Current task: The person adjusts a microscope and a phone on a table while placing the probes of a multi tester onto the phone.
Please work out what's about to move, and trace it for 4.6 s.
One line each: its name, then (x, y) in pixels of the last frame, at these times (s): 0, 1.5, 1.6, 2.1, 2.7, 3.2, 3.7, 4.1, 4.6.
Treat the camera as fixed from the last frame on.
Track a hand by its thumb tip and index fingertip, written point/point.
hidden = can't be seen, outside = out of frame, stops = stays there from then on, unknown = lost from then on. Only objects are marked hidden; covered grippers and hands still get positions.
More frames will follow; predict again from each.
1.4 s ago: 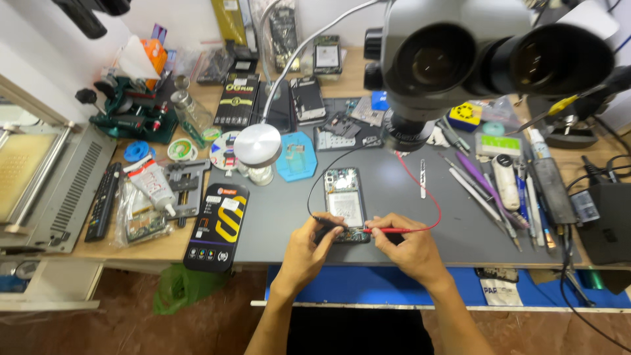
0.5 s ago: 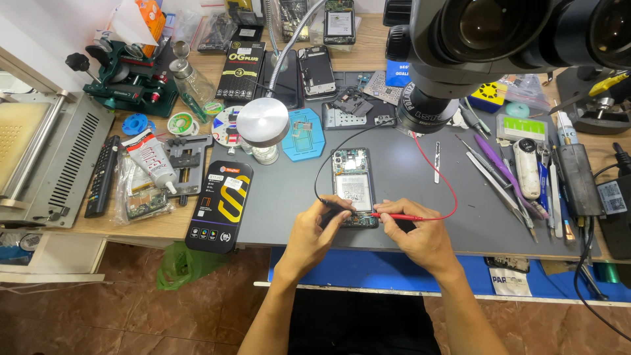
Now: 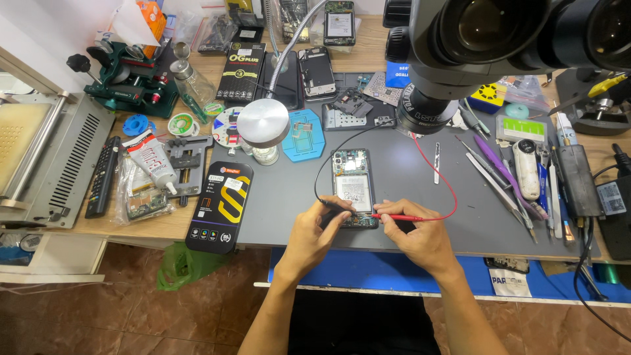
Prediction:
right hand: (382, 215)/(383, 221) (386, 215)/(380, 214) (385, 216)/(380, 214) (385, 216)/(379, 215) (385, 216)/(380, 214) (385, 206)/(378, 203) (381, 215)/(380, 213) stops

